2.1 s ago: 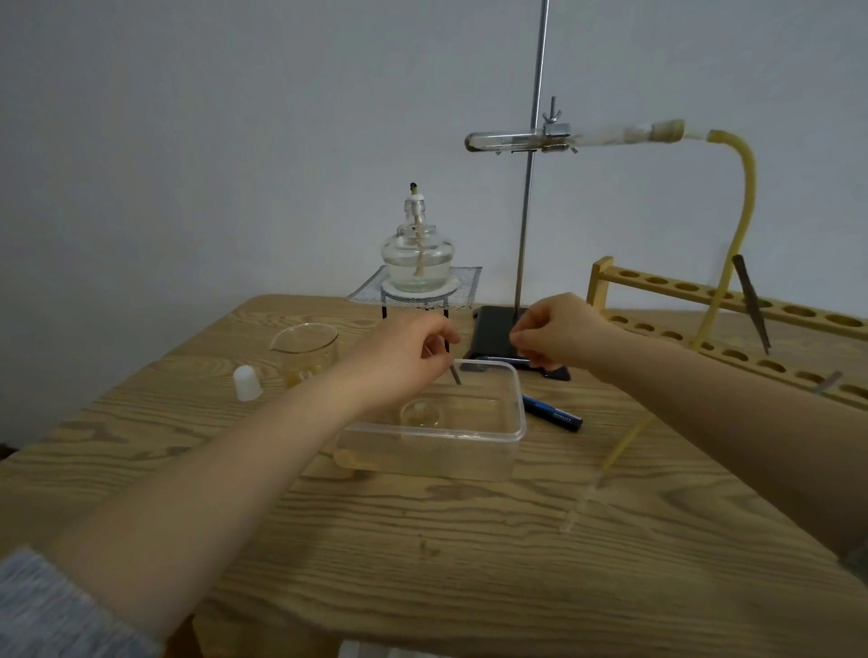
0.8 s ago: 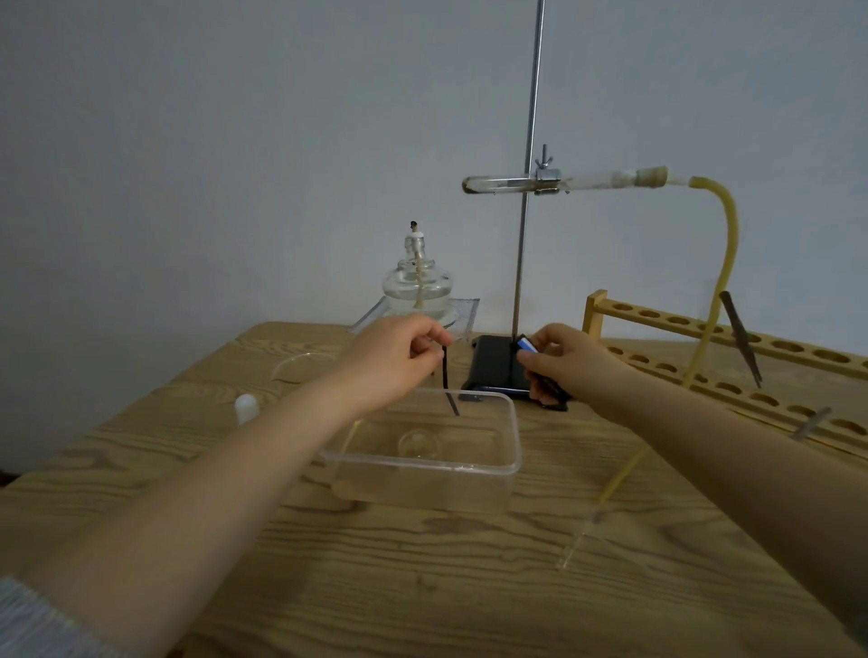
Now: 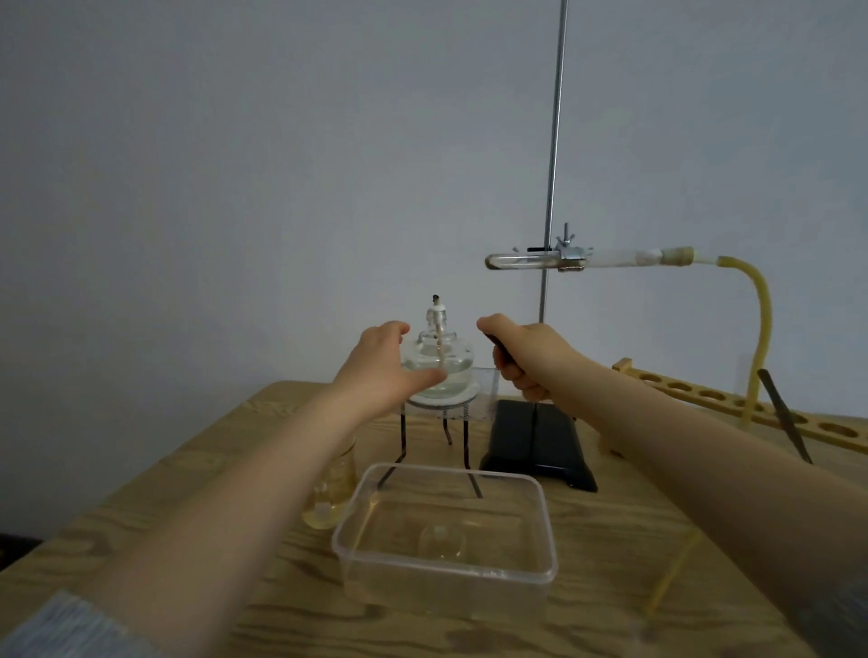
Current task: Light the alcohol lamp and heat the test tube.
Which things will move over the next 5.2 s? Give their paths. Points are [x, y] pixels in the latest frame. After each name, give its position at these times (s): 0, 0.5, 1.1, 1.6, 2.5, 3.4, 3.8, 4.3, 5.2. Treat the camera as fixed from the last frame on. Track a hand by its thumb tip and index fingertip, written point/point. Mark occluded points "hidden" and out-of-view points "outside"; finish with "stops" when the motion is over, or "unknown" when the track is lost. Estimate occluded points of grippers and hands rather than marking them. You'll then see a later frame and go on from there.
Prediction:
blue lighter: [503, 351] [483, 323] [470, 307] [457, 303] [454, 299] [454, 300] [457, 302] [472, 316] [544, 423]
left hand: [448, 371]/[407, 321] [472, 369]/[433, 333] [471, 368]/[434, 348] [458, 372]/[426, 332] [458, 371]/[425, 329] [458, 371]/[425, 329] [458, 371]/[425, 329] [459, 373]/[425, 330] [444, 402]/[406, 362]
right hand: [477, 321]/[497, 362] [463, 297]/[483, 335] [452, 305]/[480, 328] [448, 302]/[474, 322] [448, 298]/[472, 319] [446, 296]/[471, 318] [446, 300]/[474, 322] [455, 315]/[483, 335] [536, 432]/[544, 428]

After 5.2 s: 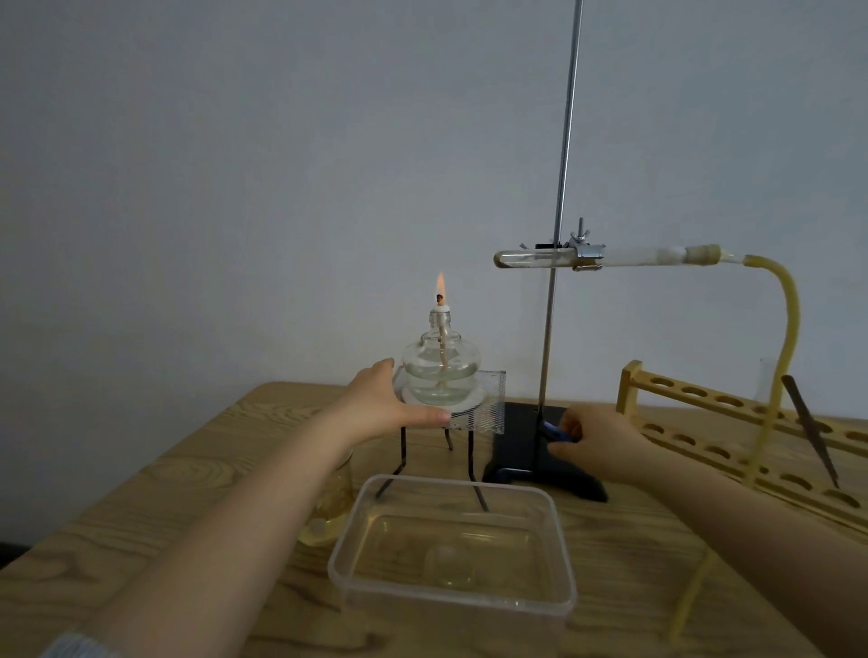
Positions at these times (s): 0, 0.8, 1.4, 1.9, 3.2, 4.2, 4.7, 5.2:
blue lighter: [557, 433] [602, 566] stops
glass alcohol lamp: [441, 365] [441, 365] [441, 365] [441, 365] [462, 371] [511, 368] [507, 368] [477, 364]
square wire gauze: [446, 403] [446, 403] [446, 403] [440, 403] [461, 409] [507, 407] [503, 407] [473, 402]
black metal tripod: [439, 448] [439, 448] [439, 448] [439, 448] [458, 451] [495, 453] [492, 453] [468, 447]
left hand: [449, 411]/[407, 366] [421, 398]/[376, 372] [404, 369]/[402, 392] [416, 352]/[414, 392] [442, 354]/[447, 393] [493, 353]/[492, 390] [489, 351]/[487, 388] [458, 347]/[458, 384]
right hand: [546, 441]/[554, 437] [568, 562]/[577, 536] [515, 404]/[527, 418] [481, 366]/[476, 396] [491, 375]/[487, 389] [542, 376]/[534, 398] [537, 375]/[533, 397] [506, 370]/[504, 389]

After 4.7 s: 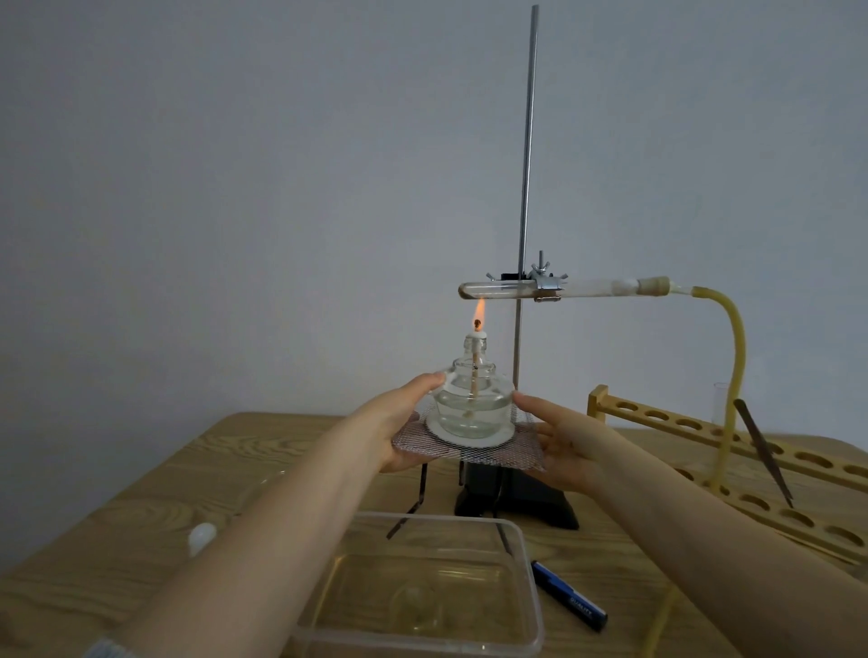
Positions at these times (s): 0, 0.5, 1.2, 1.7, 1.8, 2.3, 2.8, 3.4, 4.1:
glass alcohol lamp: [473, 397] [443, 395] [460, 394] [484, 392] [486, 392] [475, 393] [449, 393] [448, 392] [495, 391]
square wire gauze: [469, 438] [440, 434] [457, 434] [481, 434] [483, 434] [472, 435] [446, 432] [445, 431] [491, 432]
black metal tripod: [461, 484] [435, 479] [450, 480] [471, 481] [473, 481] [463, 482] [440, 479] [439, 478] [482, 481]
left hand: [455, 381]/[454, 419] [424, 378]/[425, 415] [440, 376]/[442, 415] [466, 374]/[466, 410] [469, 375]/[470, 407] [461, 373]/[457, 411] [434, 375]/[432, 416] [433, 375]/[432, 415] [479, 373]/[479, 410]
right hand: [502, 404]/[500, 425] [472, 400]/[472, 419] [490, 398]/[489, 420] [515, 397]/[509, 420] [517, 396]/[512, 421] [507, 398]/[500, 420] [481, 396]/[481, 414] [478, 396]/[479, 414] [526, 395]/[519, 419]

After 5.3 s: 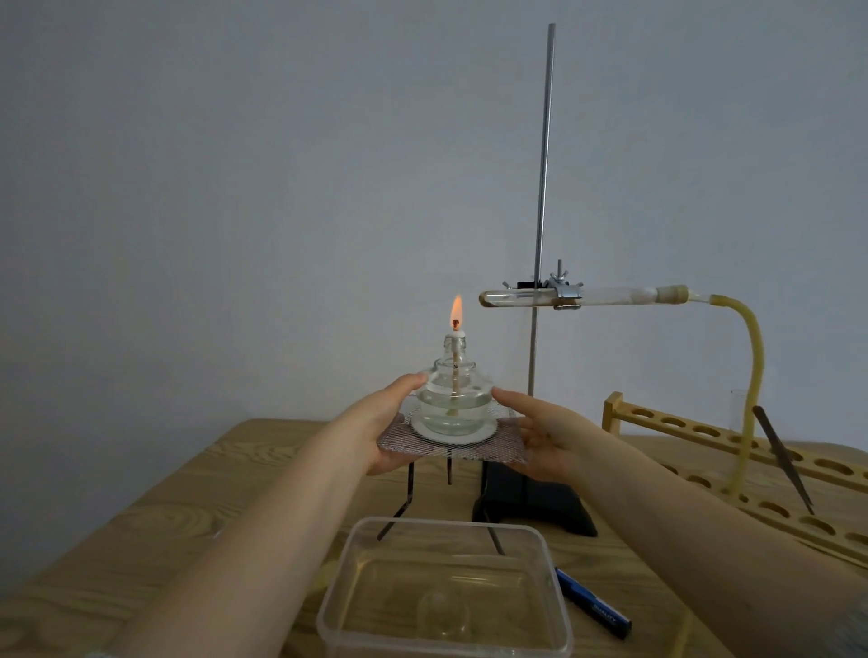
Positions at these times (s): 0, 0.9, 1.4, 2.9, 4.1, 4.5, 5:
yellow rubber delivery tube with glass tip: [745, 450] [745, 450] [745, 450] [745, 450] [745, 450] [731, 470] [738, 470]
left hand: [439, 380]/[438, 419] [425, 390]/[429, 423] [424, 392]/[431, 426] [412, 400]/[371, 417] [480, 602]/[482, 572] [479, 604]/[482, 583] [470, 615]/[461, 570]
right hand: [484, 399]/[482, 422] [472, 410]/[472, 425] [471, 412]/[469, 423] [501, 429]/[513, 440] [646, 654]/[627, 627] outside/[633, 642] [655, 656]/[626, 647]

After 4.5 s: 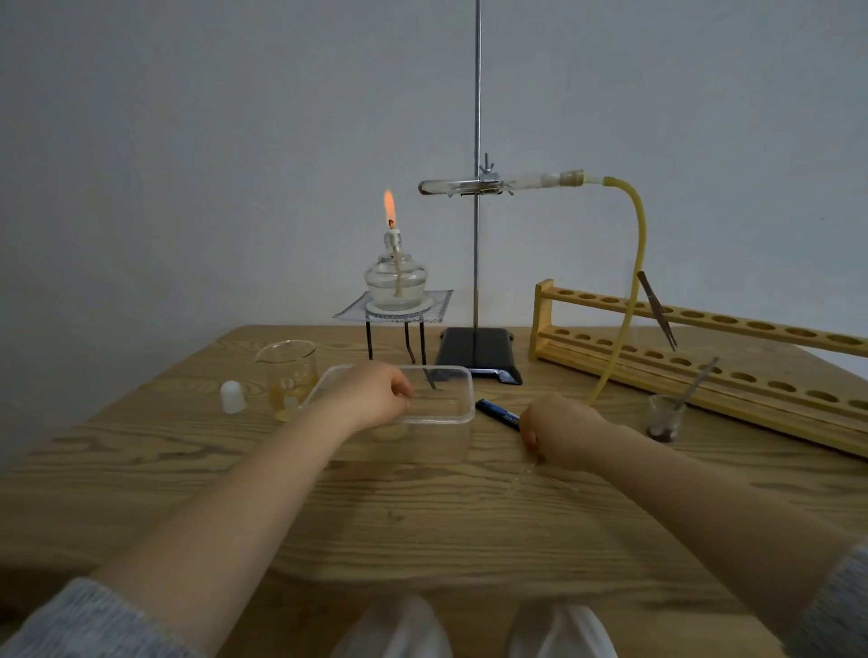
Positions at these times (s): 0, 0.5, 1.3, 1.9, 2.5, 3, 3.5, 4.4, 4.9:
yellow rubber delivery tube with glass tip: [625, 328] [626, 324] [632, 303] [613, 300] [613, 299] [613, 297] [613, 294] [599, 289] [594, 288]
left hand: [413, 399]/[418, 392] [406, 405]/[404, 386] [406, 407]/[388, 387] [413, 412]/[402, 398] stops
right hand: [535, 442]/[528, 432] [533, 426]/[516, 425] [461, 361]/[456, 360] [441, 377]/[435, 382] [431, 392]/[424, 392] [435, 399]/[425, 405] [433, 398]/[421, 405] [422, 405]/[415, 412] [424, 401]/[408, 410]

